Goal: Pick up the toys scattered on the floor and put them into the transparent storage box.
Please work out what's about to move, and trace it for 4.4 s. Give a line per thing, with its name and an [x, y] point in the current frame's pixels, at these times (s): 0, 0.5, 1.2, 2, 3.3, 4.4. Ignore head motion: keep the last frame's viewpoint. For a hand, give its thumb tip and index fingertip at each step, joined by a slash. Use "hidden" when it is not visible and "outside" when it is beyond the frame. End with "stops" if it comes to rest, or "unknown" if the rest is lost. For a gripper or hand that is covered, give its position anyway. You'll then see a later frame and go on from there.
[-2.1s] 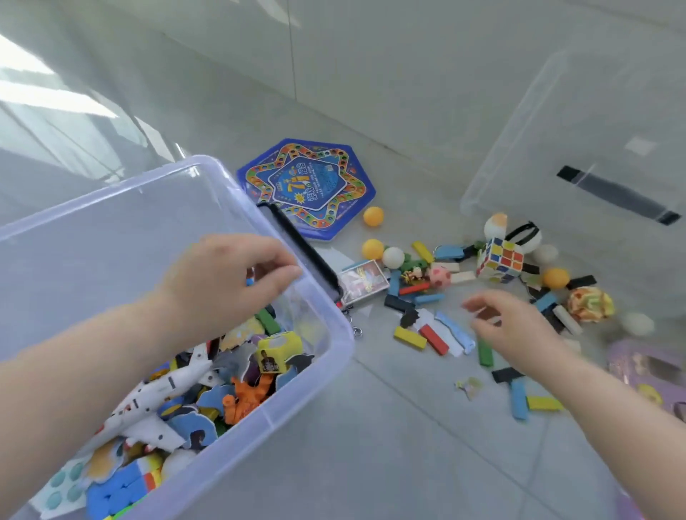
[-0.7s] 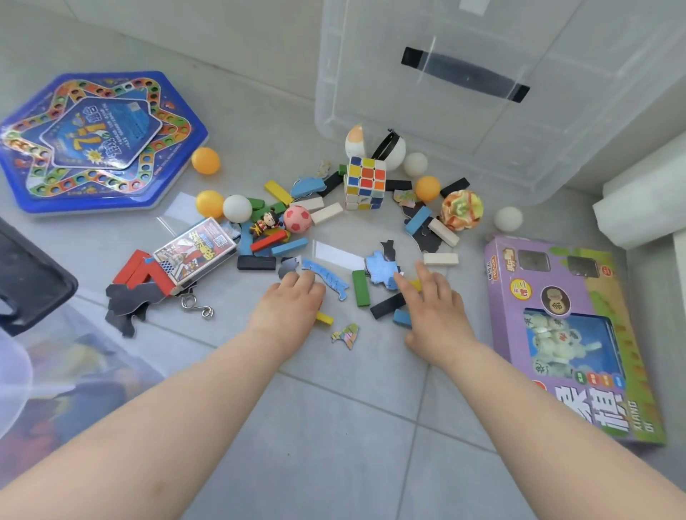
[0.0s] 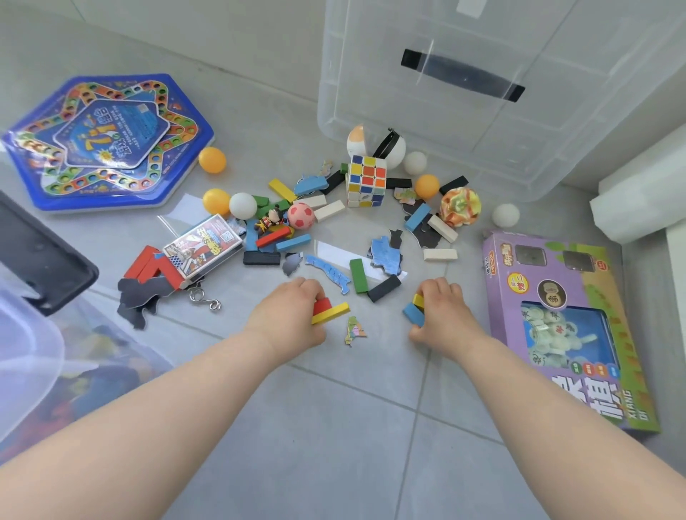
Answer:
red and yellow blocks: [327, 311] outside outside hidden hidden hidden
blue and yellow blocks: [415, 310] [305, 245] hidden hidden hidden hidden
green block and long blue puzzle piece: [343, 274] [343, 274] [343, 274] [343, 274] [355, 267] [317, 258]
blue puzzle piece and black block: [385, 263] [385, 263] [385, 263] [385, 263] [379, 245] [364, 299]
left hand: [319, 317]/[322, 292] outside/[46, 191] outside [315, 298]/[341, 279] [375, 274]/[353, 231] [357, 221]/[330, 222]
right hand: [414, 319]/[419, 294] [300, 263]/[303, 221] outside [407, 289]/[376, 263] [369, 251]/[393, 244] [363, 306]/[382, 303]

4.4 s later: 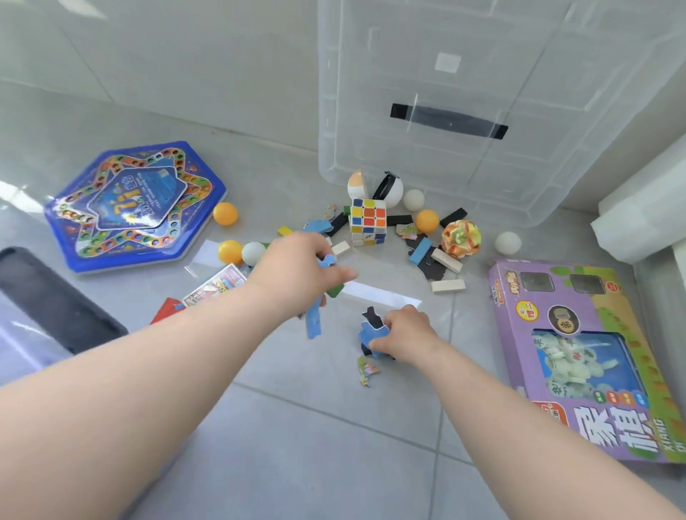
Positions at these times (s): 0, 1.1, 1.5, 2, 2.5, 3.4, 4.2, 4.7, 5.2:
transparent storage box: [48, 338] [48, 338] [48, 338] outside outside outside outside outside outside
green block and long blue puzzle piece: [320, 303] outside hidden hidden hidden hidden hidden hidden hidden
blue puzzle piece and black block: [373, 335] outside outside outside outside outside outside hidden hidden
playing card box: [215, 287] [215, 287] [215, 287] [207, 300] [244, 325] [122, 233] outside stops
large black puzzle piece: [161, 347] [161, 347] [161, 347] [161, 347] [161, 347] [161, 347] [161, 347] [161, 347] [182, 331]
blue puzzle pieces with red block: hidden hidden hidden hidden hidden [77, 355] [240, 324] [279, 316] [287, 302]
left hand: [356, 265]/[330, 270] outside outside outside outside/[11, 286] outside outside [131, 312]/[143, 271] [171, 351]/[146, 331]
right hand: [372, 343]/[389, 340] outside [197, 290]/[196, 273] [204, 299]/[196, 262] [212, 345]/[225, 300] outside outside [251, 345]/[278, 284] [266, 320]/[283, 270]

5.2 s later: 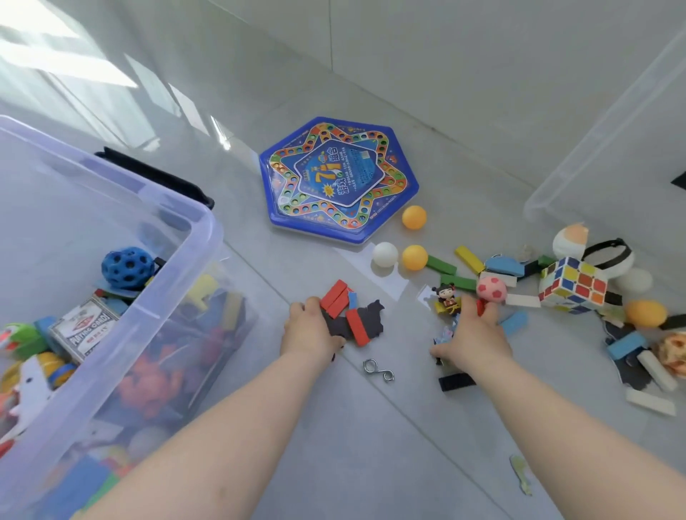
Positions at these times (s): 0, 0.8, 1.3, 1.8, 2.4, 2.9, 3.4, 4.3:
large black puzzle piece: [355, 324] [365, 318] [248, 232] outside [49, 334] [49, 334] hidden hidden
blue puzzle pieces with red block: [450, 335] [426, 334] [425, 341] [200, 191] [66, 355] hidden hidden hidden
metal ring puzzle: [378, 371] [378, 371] [378, 371] [378, 371] [378, 371] [378, 371] [379, 386] [315, 294]
black block: [457, 382] [457, 382] [457, 382] [457, 382] [457, 382] [457, 382] [441, 412] [461, 369]
pink spotted ball: [491, 288] [491, 288] [491, 288] [491, 288] [491, 288] [491, 288] [491, 288] [490, 337]
left hand: [340, 338]/[319, 306] [347, 328]/[339, 309] [243, 257]/[195, 229] outside [30, 333]/[29, 304] [320, 307]/[317, 320] [372, 378]/[388, 353] [332, 290]/[311, 286]
right hand: [432, 347]/[460, 302] [425, 353]/[428, 330] [429, 352]/[435, 338] [202, 214]/[202, 178] [55, 255]/[44, 219] [423, 387]/[384, 358] [457, 406]/[447, 409] [445, 364]/[459, 371]

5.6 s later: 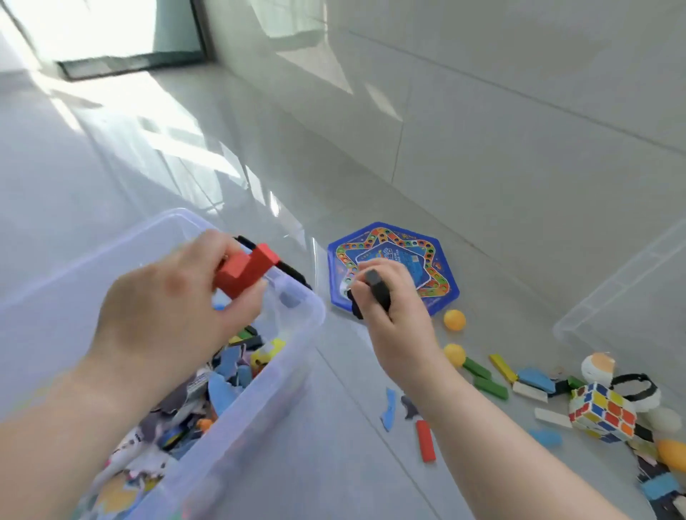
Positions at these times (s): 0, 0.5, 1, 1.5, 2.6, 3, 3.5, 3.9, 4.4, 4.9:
pair of red blocks: [245, 270] [203, 348] [203, 348] [203, 348] [203, 348] [203, 348] [203, 348] [203, 348] hidden hidden
small blue and dark puzzle pieces: [399, 409] [399, 409] [399, 409] [396, 403] [404, 411] [405, 447] [405, 438] [399, 342] [174, 389] hidden
red and yellow blocks with small figurine: [433, 400] [433, 400] [433, 400] [432, 422] [456, 409] [440, 404] [467, 423] [429, 332] [198, 339] hidden
left hand: [266, 277]/[237, 266] [151, 389]/[155, 359] [406, 374]/[410, 371] [391, 408]/[384, 375] [400, 392]/[405, 368] [428, 415]/[408, 388] [418, 439]/[407, 428] [429, 357]/[427, 323] [184, 396]/[183, 371] [343, 311]/[345, 317]
right hand: [349, 285]/[343, 288] [202, 327]/[208, 306] [432, 438]/[442, 420] [434, 425]/[436, 421] [465, 416]/[456, 406] [452, 408]/[436, 383] [476, 430]/[466, 410] [413, 330]/[403, 311] [202, 348]/[193, 304] [442, 359]/[429, 355]

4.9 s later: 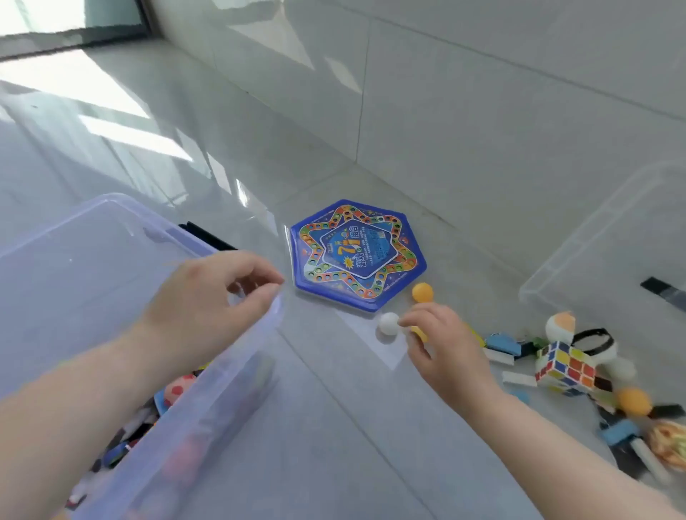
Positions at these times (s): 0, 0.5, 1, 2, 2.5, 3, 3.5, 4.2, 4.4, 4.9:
white ping-pong ball: [389, 324] hidden hidden hidden [357, 302] [230, 351] [98, 402] stops
orange ping-pong ball: [418, 333] [418, 333] [418, 333] [414, 366] [377, 274] [172, 340] hidden hidden hidden hidden
orange ping-pong ball: [422, 293] [422, 293] [422, 293] [422, 293] [422, 293] [422, 293] [422, 293] [422, 293] [422, 293] [412, 303]
light blue block: [520, 396] [520, 396] [511, 406] outside [471, 366] [184, 335] hidden hidden hidden hidden
green and yellow blocks: [459, 343] [459, 343] [459, 343] [459, 343] [459, 343] [459, 343] [459, 343] [459, 343] [459, 343] [441, 339]
left hand: [294, 289]/[293, 295] [424, 349]/[409, 307] [383, 349]/[386, 342] [424, 364]/[422, 344] [417, 313]/[401, 250] [181, 348]/[171, 307] [367, 321]/[370, 323] [425, 318]/[437, 285] [419, 295]/[436, 265] [416, 312]/[418, 305]
right hand: [411, 333]/[398, 331] [502, 395]/[510, 351] [506, 410]/[510, 402] outside [436, 361]/[460, 377] [173, 319]/[186, 287] [460, 369]/[454, 348] [498, 391]/[488, 343] [485, 375]/[469, 329] [450, 357]/[436, 350]

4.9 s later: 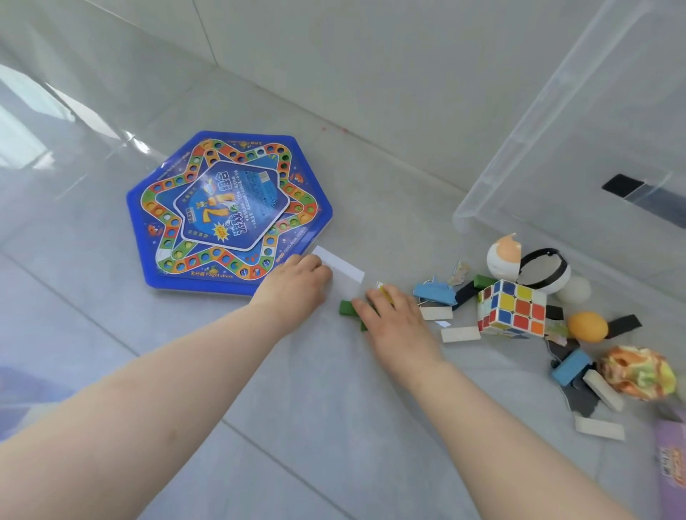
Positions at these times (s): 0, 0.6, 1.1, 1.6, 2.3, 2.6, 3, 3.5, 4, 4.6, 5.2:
orange ping-pong ball: [316, 272] [295, 300] [295, 313] [323, 351] hidden outside hidden hidden hidden hidden hidden
green and yellow blocks: [361, 307] [371, 328] [378, 325] [455, 380] [391, 398] outside outside hidden hidden hidden hidden
white-edged Rubik's cube: [511, 309] [511, 309] [511, 309] [511, 309] [511, 309] [511, 309] [511, 309] [511, 309] [511, 309] [504, 365] [504, 380]
blue puzzle piece and white blocks: [435, 300] [435, 300] [435, 300] [435, 300] [435, 300] [435, 300] [435, 300] [435, 300] [435, 300] [435, 300] [443, 341]
left hand: [323, 282]/[327, 266] [301, 300]/[305, 290] [303, 310]/[307, 301] [347, 347]/[337, 335] outside/[10, 394] outside outside outside [461, 453]/[417, 399] [425, 324]/[452, 264] [421, 340]/[438, 311]
right hand: [372, 331]/[358, 321] [371, 377]/[378, 353] [396, 326]/[386, 310] [467, 386]/[461, 378] [381, 413]/[379, 375] outside outside outside [517, 397]/[521, 326] [494, 385]/[505, 322] [504, 399]/[508, 334]

